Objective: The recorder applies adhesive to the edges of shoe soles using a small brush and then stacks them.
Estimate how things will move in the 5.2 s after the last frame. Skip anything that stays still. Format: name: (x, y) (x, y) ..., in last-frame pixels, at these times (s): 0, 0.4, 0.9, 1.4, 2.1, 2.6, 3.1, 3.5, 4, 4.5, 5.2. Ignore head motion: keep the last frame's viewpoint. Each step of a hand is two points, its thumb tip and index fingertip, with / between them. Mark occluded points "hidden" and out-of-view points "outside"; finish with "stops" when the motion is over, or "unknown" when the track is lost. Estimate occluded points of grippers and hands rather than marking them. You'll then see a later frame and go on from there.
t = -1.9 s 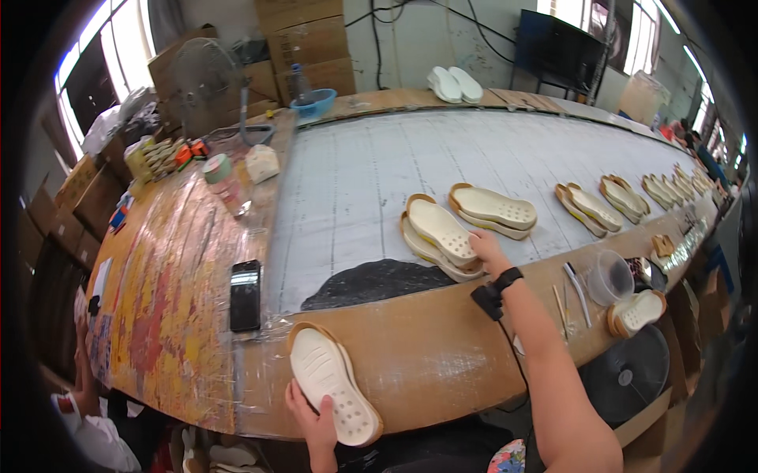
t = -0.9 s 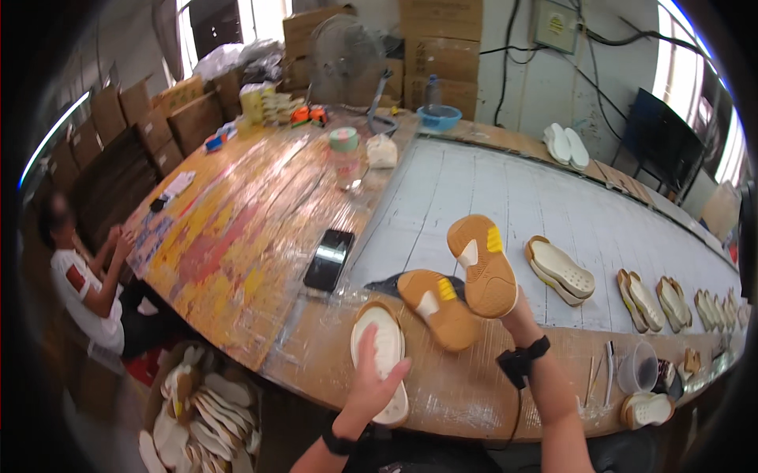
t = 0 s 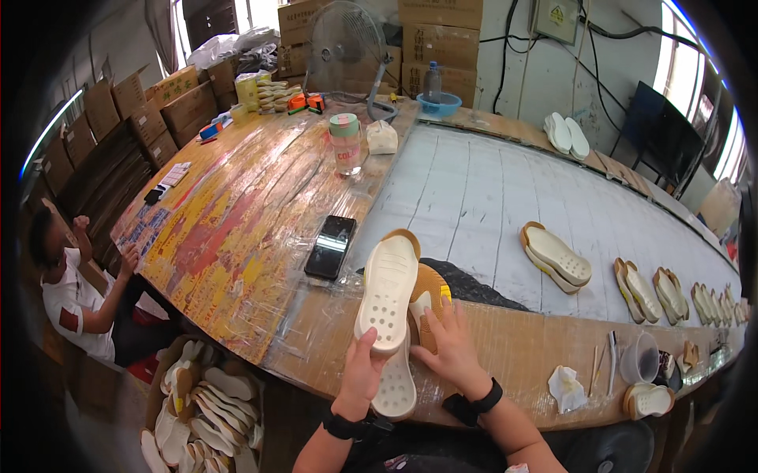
pair of cream and tan shoe soles: (394, 381) (394, 381) (394, 381) (394, 381) (394, 381) (394, 381) (394, 381) (394, 381) (396, 370) (397, 367) (361, 358)
pair of cream and tan shoe soles: (390, 292) (415, 299) (400, 329) (416, 332) (470, 359) (451, 362) (426, 362) (406, 356) (391, 355) (390, 354) (366, 349)
pair of cream and tan shoe soles: (555, 257) (555, 257) (555, 257) (555, 257) (555, 257) (555, 257) (555, 257) (555, 257) (555, 257) (501, 247) (426, 342)
left hand: (372, 330)/(378, 317) (405, 363)/(394, 324) (390, 367)/(400, 346) (387, 371)/(408, 354) (444, 397)/(429, 343) (430, 387)/(403, 333) (410, 340)/(395, 320) (393, 369)/(366, 328) (377, 373)/(360, 333) (375, 369)/(357, 334) (442, 392)/(423, 344)
right hand: (420, 346)/(429, 310) (457, 361)/(453, 315) (435, 409)/(433, 351) (449, 413)/(446, 345) (476, 378)/(465, 359) (465, 376)/(453, 355) (460, 361)/(438, 344) (435, 374)/(424, 346) (560, 251)/(570, 250) (513, 264)/(510, 259) (486, 381)/(458, 375)

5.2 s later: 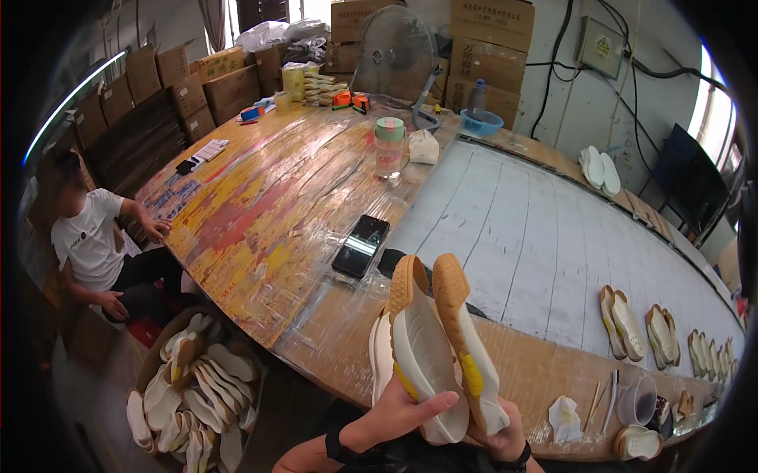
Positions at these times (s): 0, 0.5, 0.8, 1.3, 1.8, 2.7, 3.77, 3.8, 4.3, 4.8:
pair of cream and tan shoe soles: (381, 355) (381, 355) (381, 355) (381, 355) (381, 355) (376, 389) (224, 377) (224, 374) hidden hidden
pair of cream and tan shoe soles: (386, 345) (386, 345) (386, 345) (386, 345) (386, 345) (358, 378) (213, 376) (213, 373) hidden hidden
pair of cream and tan shoe soles: (444, 349) (454, 354) (460, 350) (498, 363) (450, 366) (268, 394) (189, 371) (191, 368) hidden hidden
pair of cream and tan shoe soles: (621, 323) (621, 323) (621, 323) (621, 323) (621, 323) (621, 323) (621, 323) (621, 323) (621, 323) (593, 316)
left hand: (455, 396)/(442, 350) (472, 397)/(437, 335) (467, 382)/(436, 332) (406, 342)/(422, 327) (369, 348)/(411, 335) (319, 365)/(344, 362) (235, 391)/(221, 378) (234, 389)/(222, 377) (302, 360)/(292, 345) (373, 370)/(365, 354)
right hand: (491, 395)/(466, 386) (483, 398)/(461, 383) (494, 390)/(470, 372) (447, 443)/(507, 358) (429, 453)/(450, 393) (412, 387)/(410, 359) (298, 433)/(293, 425) (307, 433)/(302, 425) (402, 398)/(397, 385) (617, 338)/(621, 343)

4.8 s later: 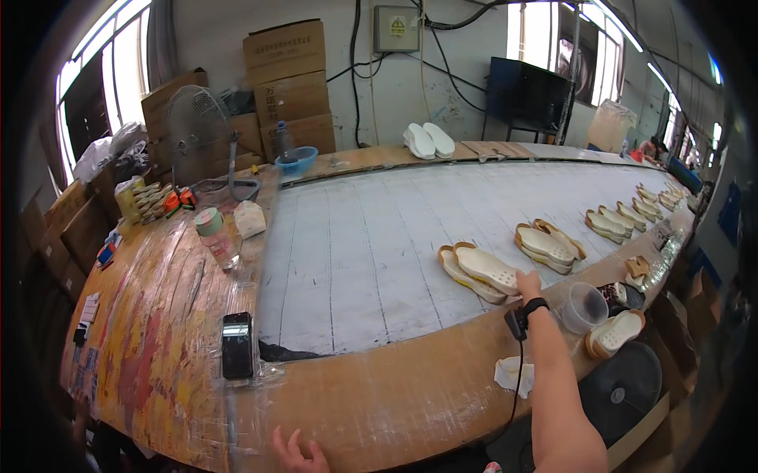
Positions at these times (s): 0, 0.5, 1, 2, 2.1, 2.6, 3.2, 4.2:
pair of cream and tan shoe soles: (480, 271) (447, 273) (338, 387) (361, 409) (354, 415) (345, 409) (316, 419) (288, 417)
pair of cream and tan shoe soles: (544, 248) (544, 248) (544, 248) (544, 248) (544, 248) (544, 248) (544, 248) (515, 254)
left hand: (313, 441)/(296, 432) (318, 442)/(299, 425) (351, 418)/(335, 396) (310, 444)/(293, 421) (313, 449)/(294, 424) (317, 442)/(292, 417) (296, 432)/(324, 416) (301, 433)/(271, 422)
right hand: (518, 270)/(527, 270) (456, 282)/(456, 278) (407, 400)/(381, 399) (411, 438)/(391, 419) (413, 437)/(394, 419) (412, 434)/(401, 411) outside/(346, 428) (548, 249)/(554, 247)

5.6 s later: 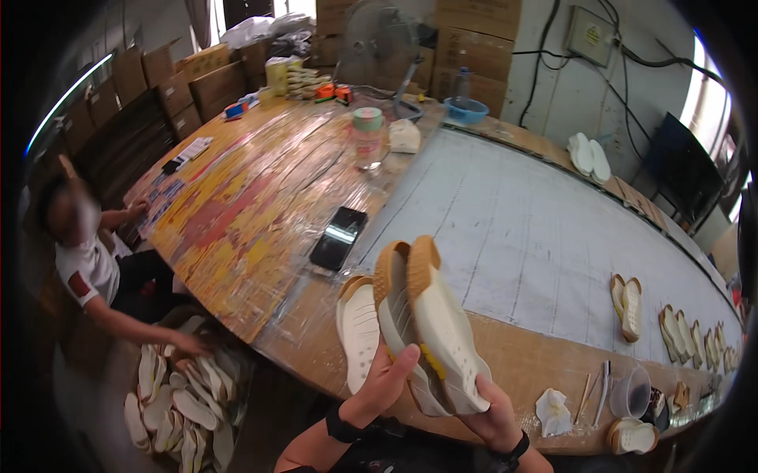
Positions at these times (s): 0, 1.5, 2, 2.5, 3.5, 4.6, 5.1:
pair of cream and tan shoe soles: (359, 331) (359, 331) (359, 331) (359, 331) (359, 331) (363, 350) (369, 345)
pair of cream and tan shoe soles: (429, 328) (457, 366) (457, 326) (476, 321) (411, 329) (354, 333) (354, 337)
pair of cream and tan shoe soles: (625, 307) (625, 307) (625, 307) (625, 307) (625, 307) (594, 298) (573, 277)
left hand: (411, 347)/(406, 314) (411, 365)/(409, 336) (410, 361)/(410, 340) (444, 371)/(436, 338) (369, 353)/(393, 339) (345, 354)/(334, 329) (357, 355)/(338, 312)
right hand: (483, 372)/(456, 362) (459, 356)/(452, 335) (464, 364)/(465, 332) (446, 432)/(501, 366) (420, 436)/(450, 398) (615, 318)/(616, 321) (581, 298)/(573, 293)

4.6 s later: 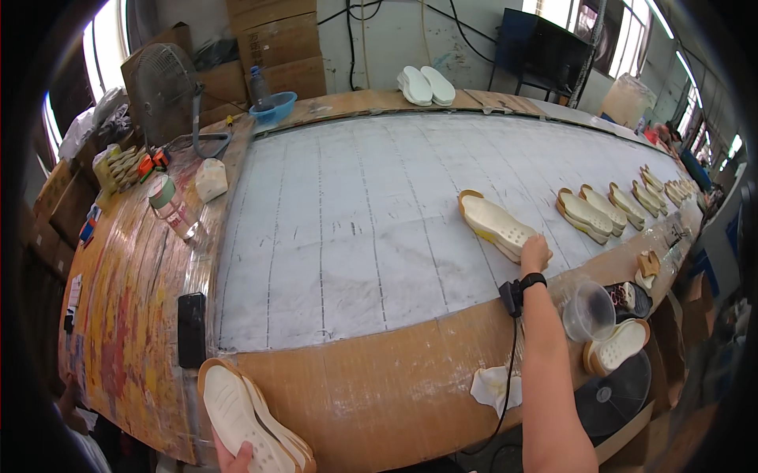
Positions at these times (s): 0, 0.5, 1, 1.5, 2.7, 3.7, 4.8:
pair of cream and tan shoe soles: (263, 428) (264, 423) (264, 423) (264, 423) (264, 423) (263, 427) (274, 400)
pair of cream and tan shoe soles: (500, 227) (453, 232) (316, 431) (316, 452) (297, 428) (199, 445) (217, 453)
left hand: (248, 442)/(231, 420) (233, 460)/(196, 429) (294, 447)/(256, 395) (301, 467)/(261, 412) (312, 461)/(292, 409) (195, 451)/(198, 431) (230, 466)/(228, 431)
right hand: (535, 238)/(538, 238) (474, 252)/(462, 249) (405, 467)/(379, 428) outside/(378, 439) outside/(392, 436) (273, 435)/(264, 418) (312, 423)/(285, 405)

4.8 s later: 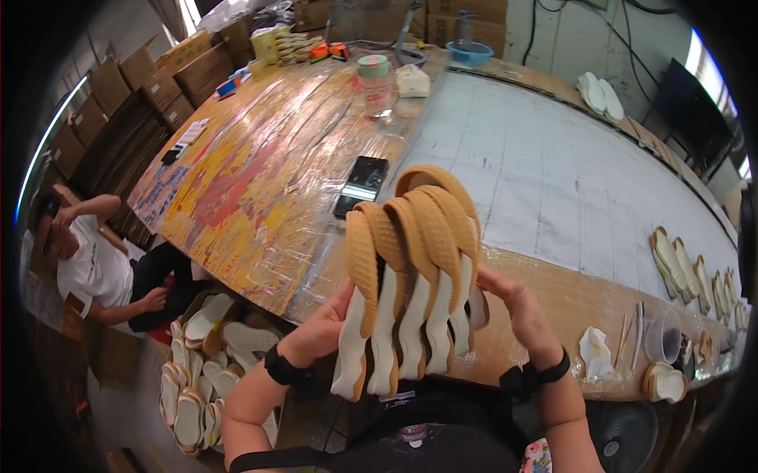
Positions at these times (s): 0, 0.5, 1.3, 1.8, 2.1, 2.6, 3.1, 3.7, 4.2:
pair of cream and tan shoe soles: (456, 266) (483, 296) (483, 292) (480, 298) (486, 295) (479, 296) (474, 298) (483, 272) (471, 324)
pair of cream and tan shoe soles: (420, 284) (454, 321) (459, 318) (450, 324) (449, 323) (450, 324) (448, 331) (430, 285) (442, 327)
pair of cream and tan shoe soles: (371, 298) (428, 345) (434, 353) (427, 369) (424, 374) (426, 356) (424, 359) (387, 310) (402, 332)
left hand: (363, 321)/(379, 285) (420, 355)/(455, 352) (401, 365)/(425, 338) (380, 369)/(367, 362) (413, 399)/(414, 374) (377, 339)/(350, 321) (400, 346)/(401, 337) (378, 320)/(377, 294) (391, 326)/(402, 310)
right hand: (516, 283)/(475, 270) (517, 301)/(493, 290) (517, 308)/(501, 298) (516, 292)/(498, 299) (518, 293)/(500, 303) (517, 294)/(503, 307) (505, 318)/(493, 310) (487, 324)/(485, 294) (480, 331)/(477, 329)

